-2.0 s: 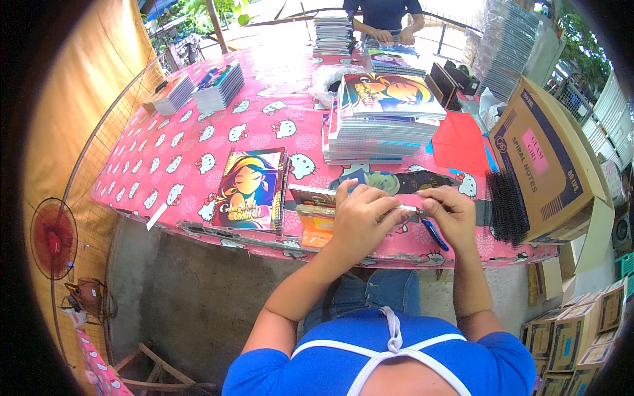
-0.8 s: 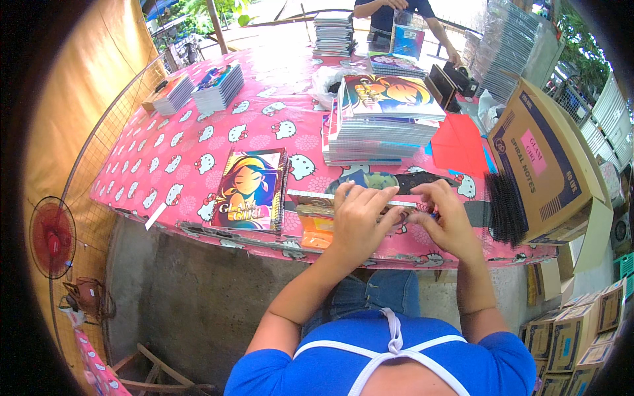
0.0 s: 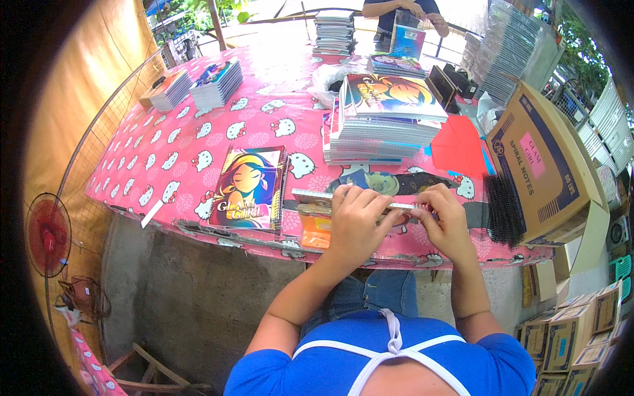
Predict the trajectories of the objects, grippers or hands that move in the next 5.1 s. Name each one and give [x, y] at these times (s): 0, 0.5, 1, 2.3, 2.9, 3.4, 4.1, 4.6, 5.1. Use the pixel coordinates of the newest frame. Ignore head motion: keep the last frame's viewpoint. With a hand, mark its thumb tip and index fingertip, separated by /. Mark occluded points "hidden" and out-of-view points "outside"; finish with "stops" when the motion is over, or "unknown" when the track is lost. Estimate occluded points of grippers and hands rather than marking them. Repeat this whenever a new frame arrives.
Glam Girl notebook: [327, 199] [326, 203] [328, 201] [355, 207] [357, 208] [324, 198] [332, 195] [224, 194] [249, 192]
blue slipper: [369, 181] [362, 182] [415, 188] [391, 154] [359, 185] stops
blue-handled cutting pliers: [439, 225] [439, 225] [439, 225] hidden hidden [428, 218] [379, 253] [431, 210] [441, 222]
black spiral coil: [420, 208] [422, 216] [417, 214] [383, 199] [370, 198] [371, 195] [373, 198] [230, 181] [279, 193]
left hand: [398, 212]/[390, 202] [399, 222]/[392, 204] [401, 221]/[389, 206] [307, 191]/[298, 175] [310, 188]/[305, 179] [351, 241]/[354, 230] [342, 227]/[347, 223] [190, 112]/[190, 123] [271, 186]/[257, 164]
right hand: [414, 209]/[419, 202] [388, 190]/[386, 172] [425, 199]/[423, 179] [371, 183]/[361, 161] [384, 198]/[383, 170] [428, 232]/[433, 214] [389, 248]/[372, 253] [425, 211]/[433, 193] [389, 122]/[389, 103]

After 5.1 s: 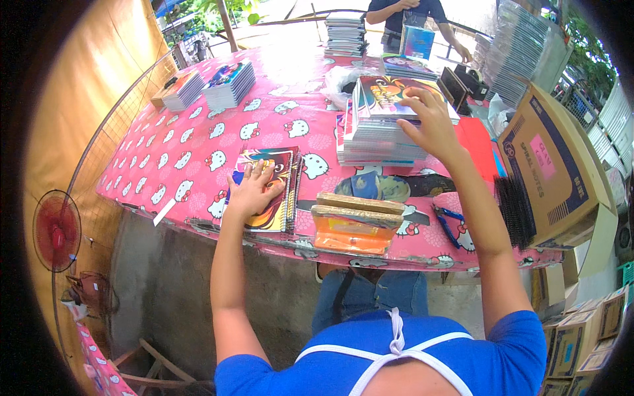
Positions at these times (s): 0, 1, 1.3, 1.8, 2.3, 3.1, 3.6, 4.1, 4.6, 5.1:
Glam Girl notebook: [398, 97] [364, 160] [394, 197] [368, 208] [341, 200] stops
black spiral coil: hidden hidden hidden hidden hidden [500, 167] [438, 207] [445, 194] [436, 213] [434, 208]
left hand: [285, 186]/[271, 164] [322, 166]/[322, 150] [348, 191]/[344, 166] [342, 204]/[298, 172] [409, 214]/[410, 183] [412, 208]/[408, 202] [417, 214]/[408, 205] [417, 213]/[408, 206] [418, 216]/[408, 207] [416, 212]/[408, 201]
right hand: [403, 124]/[403, 105] [412, 183]/[422, 158] [416, 216]/[417, 201] [423, 222]/[439, 192] [495, 185]/[499, 183] [491, 173]/[495, 172] [434, 214]/[434, 203] [440, 200]/[441, 197] [432, 211]/[429, 207] [430, 216]/[430, 197]

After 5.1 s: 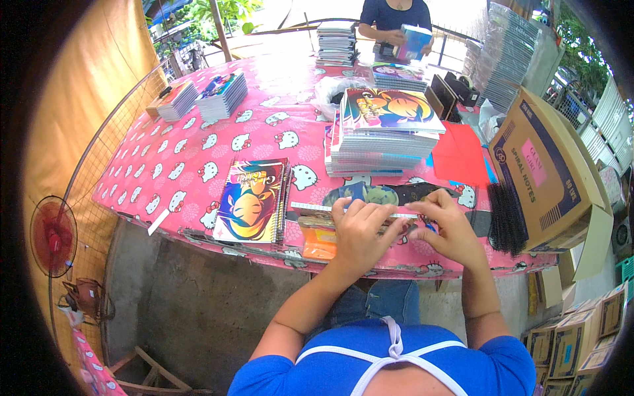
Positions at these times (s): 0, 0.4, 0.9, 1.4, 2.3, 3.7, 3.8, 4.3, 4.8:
Glam Girl notebook: [329, 212] [329, 212] [327, 215] [370, 221] [359, 218] [348, 214] [325, 206] [330, 206] [331, 206]
blue slipper: [363, 193] [363, 193] [363, 193] [381, 181] [398, 187] [365, 189] [370, 191] stops
blue-handled cutting pliers: [431, 227] [431, 227] [431, 227] [431, 227] [431, 227] [431, 227] [428, 231] [418, 245] [376, 263]
black spiral coil: [421, 217] [420, 216] [410, 223] [411, 223] [395, 216] [359, 205] [330, 197] [370, 212] [373, 212]
left hand: [402, 222]/[394, 210] [395, 222]/[389, 216] [394, 228]/[390, 216] [387, 228]/[375, 211] [364, 220]/[346, 204] [307, 200]/[295, 187] [263, 217]/[245, 211] [358, 247]/[356, 238] [350, 241]/[349, 238]
right hand: [417, 225]/[416, 207] [415, 224]/[419, 209] [413, 215]/[415, 205] [400, 197]/[400, 176] [392, 204]/[390, 177] [385, 210]/[388, 181] [410, 221]/[419, 191] [420, 260]/[423, 235] [393, 264]/[377, 264]

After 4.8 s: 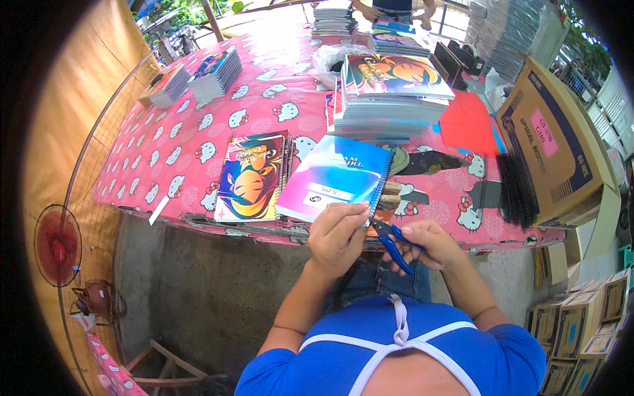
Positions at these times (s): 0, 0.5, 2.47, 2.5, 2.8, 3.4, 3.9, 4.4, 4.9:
Glam Girl notebook: [337, 178] [249, 178] stops
Glam Girl notebook: [396, 75] [396, 75] [336, 185] [335, 185] [336, 185] [335, 186] [326, 188] [331, 183] [365, 190]
blue slipper: [398, 160] [398, 160] [398, 160] [398, 160] [398, 160] [398, 160] [378, 161] [438, 167] [407, 154]
blue-handled cutting pliers: [390, 240] [440, 205] stops
black spiral coil: [381, 183] [281, 176] stops
black spiral coil: hidden hidden [430, 188] [429, 188] [430, 189] [430, 188] [428, 197] [420, 192] [406, 183]
left hand: [358, 215]/[358, 212] [218, 201]/[205, 208] [407, 195]/[404, 176] [406, 195]/[404, 178] [408, 194]/[403, 185] [409, 192]/[404, 178] [401, 201]/[393, 187] [408, 196]/[392, 183] [372, 190]/[354, 173]
right hand: [405, 238]/[388, 239] [428, 178]/[438, 157] [436, 193]/[433, 179] [434, 193]/[432, 179] [433, 194]/[427, 182] [429, 194]/[426, 183] [408, 173]/[405, 155] [432, 176]/[429, 148] [417, 169]/[413, 144]

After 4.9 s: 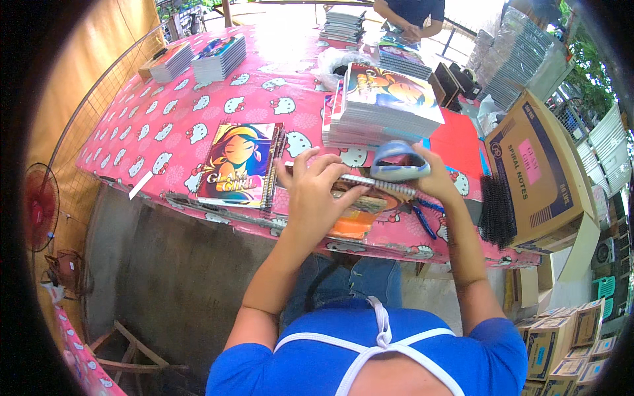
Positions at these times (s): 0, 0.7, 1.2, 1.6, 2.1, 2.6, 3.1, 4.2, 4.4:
Glam Girl notebook: [355, 190] [350, 191] [350, 185] [323, 171] [322, 174] [324, 174] [211, 162] [238, 164] [238, 164]
Glam Girl notebook: [391, 91] [391, 91] [391, 91] [391, 91] [391, 91] [391, 91] [391, 91] [371, 170] [347, 188]
blue slipper: [399, 162] [363, 151] [345, 147] [357, 157] [371, 168] stops
blue-handled cutting pliers: [424, 213] [424, 213] [424, 213] [416, 219] [400, 232] [371, 233] [444, 208] stops
black spiral coil: [396, 188] [382, 182] [367, 172] [342, 153] [366, 180] [367, 179] [226, 156] hidden hidden
left hand: [362, 191]/[347, 172] [343, 182]/[318, 161] [311, 174]/[296, 150] [296, 169]/[276, 161] [351, 224]/[351, 215] [336, 207]/[338, 201] [194, 57]/[201, 52] [326, 159]/[321, 131] [315, 173]/[283, 139]
right hand: [406, 179]/[406, 154] [379, 170]/[373, 132] [367, 159]/[366, 141] [408, 201]/[415, 178] [402, 245]/[405, 217] [396, 241]/[379, 234] [425, 178]/[438, 161] [400, 203]/[406, 185] [381, 225]/[391, 197]

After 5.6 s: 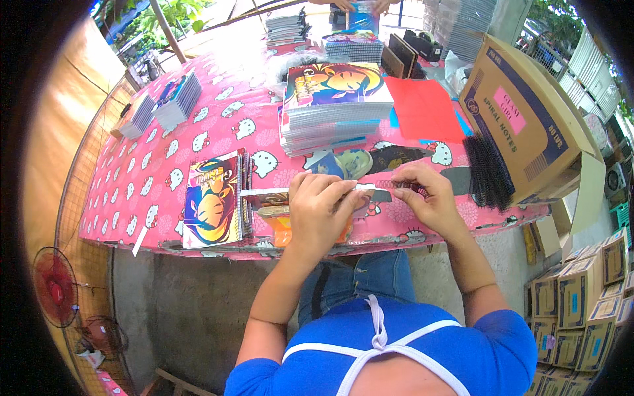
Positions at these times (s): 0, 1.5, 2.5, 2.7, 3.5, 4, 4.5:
Glam Girl notebook: [285, 198] [281, 198] [330, 195] [320, 200] [317, 194] [318, 194] [265, 184]
blue slipper: [340, 163] [340, 163] [354, 161] [347, 162] [283, 155] [286, 171] [322, 174]
blue-handled cutting pliers: [381, 210] [381, 210] [381, 210] [381, 210] hidden hidden [404, 194]
black spiral coil: [396, 185] [381, 185] [364, 187] [362, 192] [333, 184] [320, 182] [303, 171]
left hand: [358, 193]/[350, 184] [352, 197]/[341, 189] [346, 198]/[325, 169] [320, 196]/[300, 185] [286, 194]/[256, 178] [269, 194]/[254, 179] [295, 245]/[289, 242]
right hand: [401, 190]/[396, 176] [374, 191]/[376, 180] [382, 173]/[373, 147] [369, 169]/[359, 144] [329, 168]/[317, 145] [344, 166]/[340, 148] [411, 200]/[417, 180]

